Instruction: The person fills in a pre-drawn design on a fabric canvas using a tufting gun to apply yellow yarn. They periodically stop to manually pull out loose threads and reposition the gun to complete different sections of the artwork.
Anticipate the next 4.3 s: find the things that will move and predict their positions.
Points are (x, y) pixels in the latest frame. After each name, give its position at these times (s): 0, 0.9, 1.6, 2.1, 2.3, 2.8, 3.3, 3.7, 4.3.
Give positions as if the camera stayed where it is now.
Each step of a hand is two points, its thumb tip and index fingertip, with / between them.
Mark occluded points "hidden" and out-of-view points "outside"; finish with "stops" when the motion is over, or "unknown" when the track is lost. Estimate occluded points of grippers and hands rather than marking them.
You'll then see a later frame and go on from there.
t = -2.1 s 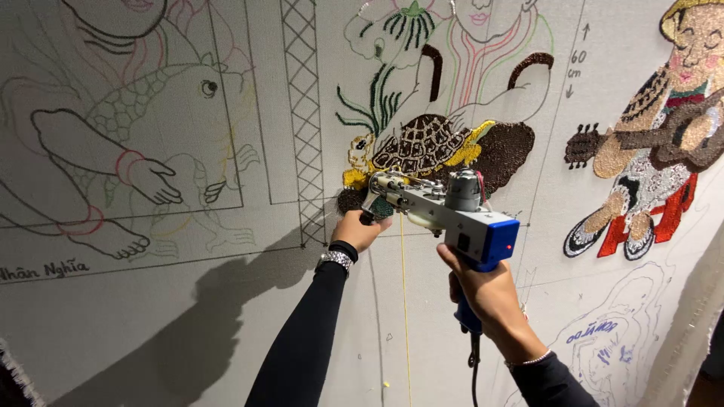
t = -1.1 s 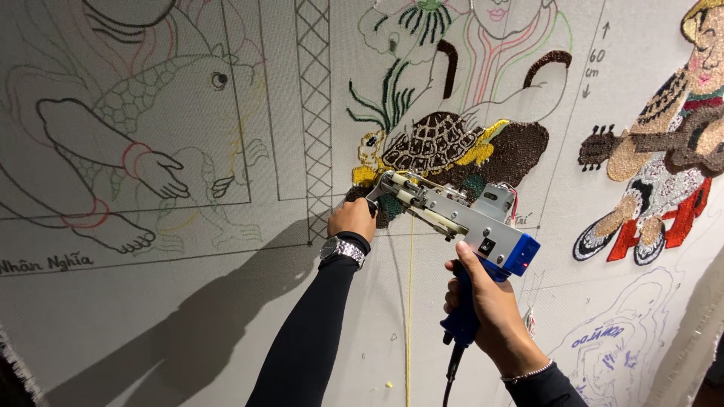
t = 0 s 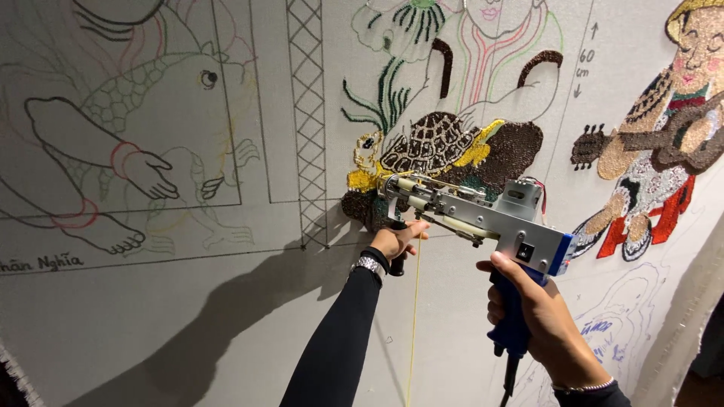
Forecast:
silver and blue tufting gun: (489, 222) (508, 224) (495, 222) (469, 220) stops
left hand: (424, 223)/(427, 227) (429, 231)/(427, 240) (430, 234)/(426, 239) (407, 224)/(399, 234) (399, 221)/(392, 230) (395, 219)/(388, 233) (389, 216)/(383, 229) (389, 213)/(383, 228) (392, 210)/(385, 227)
right hand: (498, 257)/(480, 270) (518, 260)/(494, 273) (506, 255)/(486, 270) (470, 250)/(462, 262) (458, 249)/(452, 261) (463, 251)/(453, 264) (459, 241)/(450, 264) (459, 241)/(451, 263) (463, 241)/(458, 261)

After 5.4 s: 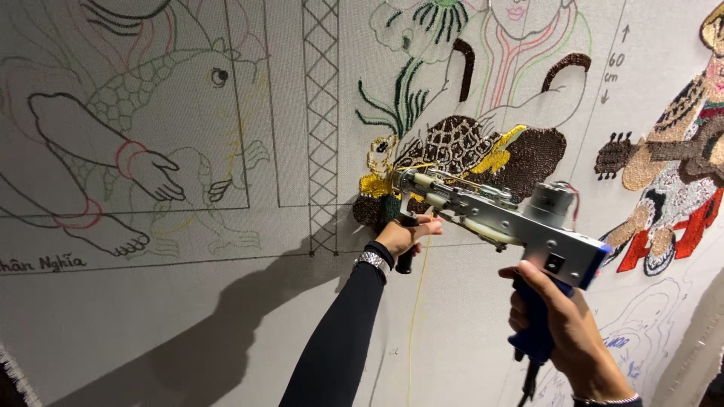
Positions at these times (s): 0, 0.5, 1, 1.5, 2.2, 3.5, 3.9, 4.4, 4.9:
silver and blue tufting gun: (516, 230) (545, 252) (548, 286) (555, 303) (542, 315) (548, 338) (536, 339) (527, 344) (526, 356)
left hand: (435, 224)/(439, 224) (452, 230)/(447, 232) (385, 189)/(384, 178) (388, 188)/(384, 187) (371, 178)/(371, 180) (386, 179)/(378, 180) (453, 316)/(444, 289) (438, 322)/(437, 325) (444, 340)/(439, 346)
right hand: (526, 267)/(503, 277) (558, 294)/(517, 299) (553, 326)/(519, 332) (558, 344)/(528, 349) (545, 358)/(517, 361) (556, 381)/(524, 383) (557, 388)/(519, 388) (566, 398)/(527, 405) outside

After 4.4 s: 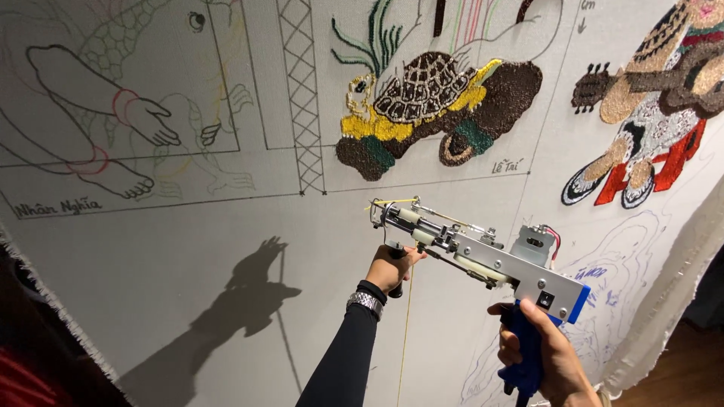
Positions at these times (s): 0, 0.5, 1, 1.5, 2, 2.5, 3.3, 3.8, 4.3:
silver and blue tufting gun: (498, 263) (496, 274) (495, 263) (435, 214) (400, 199) (410, 190) (459, 150) (470, 155) (494, 143)
left hand: (418, 252)/(418, 256) (423, 267)/(420, 274) (419, 261)/(405, 243) (374, 232)/(377, 234) (334, 226)/(328, 227) (345, 223)/(344, 230) (397, 180)/(392, 181) (400, 172)/(395, 171) (418, 149)/(408, 159)
right hand: (526, 303)/(493, 314) (525, 311)/(493, 324) (530, 297)/(499, 305) (474, 223)/(454, 238) (438, 198)/(435, 211) (444, 185)/(445, 203) (490, 148)/(489, 168) (501, 159)/(482, 186) (501, 154)/(495, 168)

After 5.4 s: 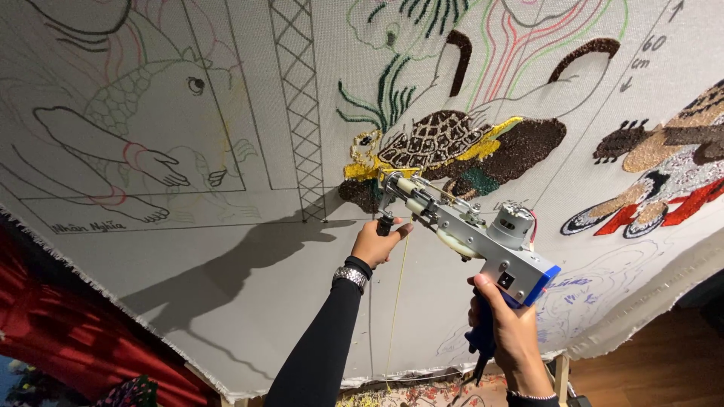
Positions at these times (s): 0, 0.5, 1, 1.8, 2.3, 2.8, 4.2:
silver and blue tufting gun: (481, 245) (469, 240) (427, 235) (436, 237) (434, 233) (433, 235) (515, 259)
left hand: (411, 228)/(400, 224) (404, 221)/(395, 222) (369, 201)/(357, 207) (363, 195)/(353, 199) (363, 194)/(349, 199) (364, 194)/(350, 200) (384, 170)/(380, 174)
right hand: (479, 278)/(474, 285) (462, 272)/(465, 280) (408, 269)/(422, 261) (414, 269)/(419, 284) (412, 267)/(417, 284) (412, 269)/(417, 283) (506, 296)/(489, 288)

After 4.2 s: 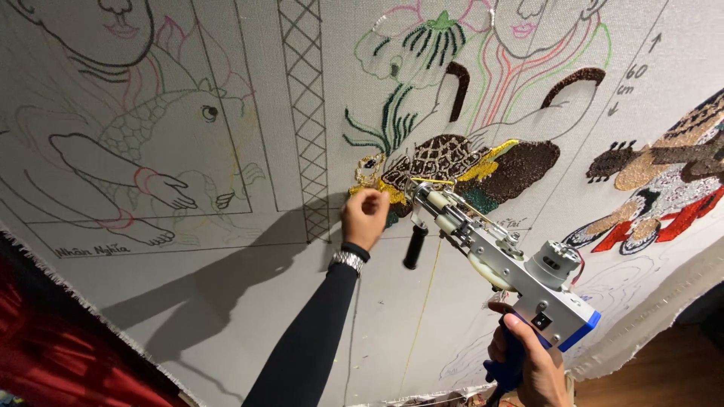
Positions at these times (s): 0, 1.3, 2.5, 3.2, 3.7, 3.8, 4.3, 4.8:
silver and blue tufting gun: (516, 279) (502, 280) (493, 274) (484, 263) (441, 248) stops
left hand: (386, 194)/(382, 198) (380, 189)/(376, 192) (423, 248)/(422, 255) (421, 241)/(417, 243) (402, 224)/(399, 238) (397, 221)/(394, 231) (394, 216)/(393, 228) (391, 215)/(381, 224)
right hand: (509, 316)/(492, 308) (497, 318)/(484, 314) (489, 311)/(472, 308) (479, 297)/(465, 297) (439, 286)/(450, 278) (435, 287)/(445, 289) (436, 287)/(442, 301) (434, 291)/(439, 295)

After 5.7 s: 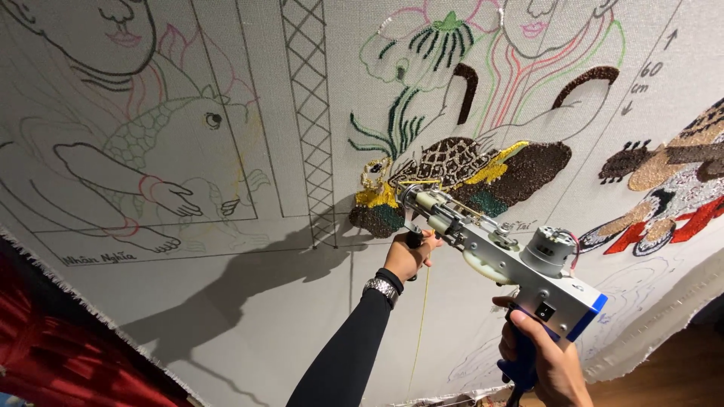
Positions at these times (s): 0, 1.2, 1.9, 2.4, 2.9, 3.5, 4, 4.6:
silver and blue tufting gun: (514, 271) (497, 261) (446, 250) (453, 253) (454, 255) (457, 257) (525, 278) (548, 286)
left hand: (435, 239)/(437, 238) (433, 242)/(430, 244) (403, 224)/(397, 240) (405, 226)/(397, 232) (400, 222)/(388, 235) (400, 226)/(393, 233) (443, 243)/(445, 247) (399, 198)/(386, 198)
right hand: (516, 313)/(499, 305) (502, 302)/(492, 302) (456, 288)/(472, 292) (461, 292)/(469, 291) (454, 293)/(460, 281) (459, 295)/(467, 277) (525, 324)/(517, 300) (547, 331)/(531, 310)

